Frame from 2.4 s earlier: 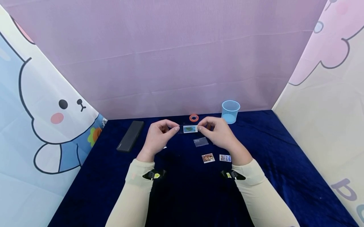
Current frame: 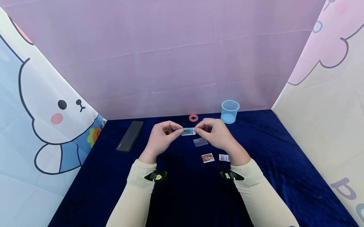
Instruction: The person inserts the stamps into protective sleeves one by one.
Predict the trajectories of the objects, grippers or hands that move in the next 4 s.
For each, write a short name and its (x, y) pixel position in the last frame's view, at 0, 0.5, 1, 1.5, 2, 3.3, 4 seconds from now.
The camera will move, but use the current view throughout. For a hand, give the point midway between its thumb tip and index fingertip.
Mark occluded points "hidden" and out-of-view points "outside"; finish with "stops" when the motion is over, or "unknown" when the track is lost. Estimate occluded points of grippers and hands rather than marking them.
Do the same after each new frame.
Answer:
blue-green stamp: (188, 132) (188, 131) (186, 129) (182, 127) (180, 127) (177, 130) (177, 134)
clear protective sleeve: (188, 132) (188, 131) (186, 129) (182, 127) (180, 127) (178, 130) (178, 134)
left hand: (181, 130) (181, 130) (179, 128) (176, 126) (174, 126) (172, 130) (171, 133)
right hand: (194, 130) (194, 130) (195, 129) (196, 126) (205, 131) (211, 138) (208, 146)

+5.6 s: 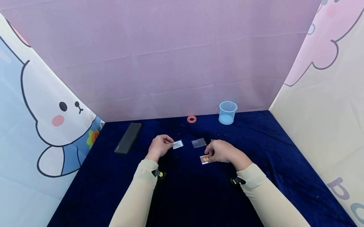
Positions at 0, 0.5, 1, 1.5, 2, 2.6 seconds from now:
orange-brown stamp: (206, 159) (206, 159) (207, 159) (209, 158) (213, 145) (219, 132)
left hand: (172, 144) (173, 146) (174, 145) (175, 144) (179, 143) (188, 140)
right hand: (206, 158) (207, 159) (209, 159) (210, 156) (215, 145) (222, 133)

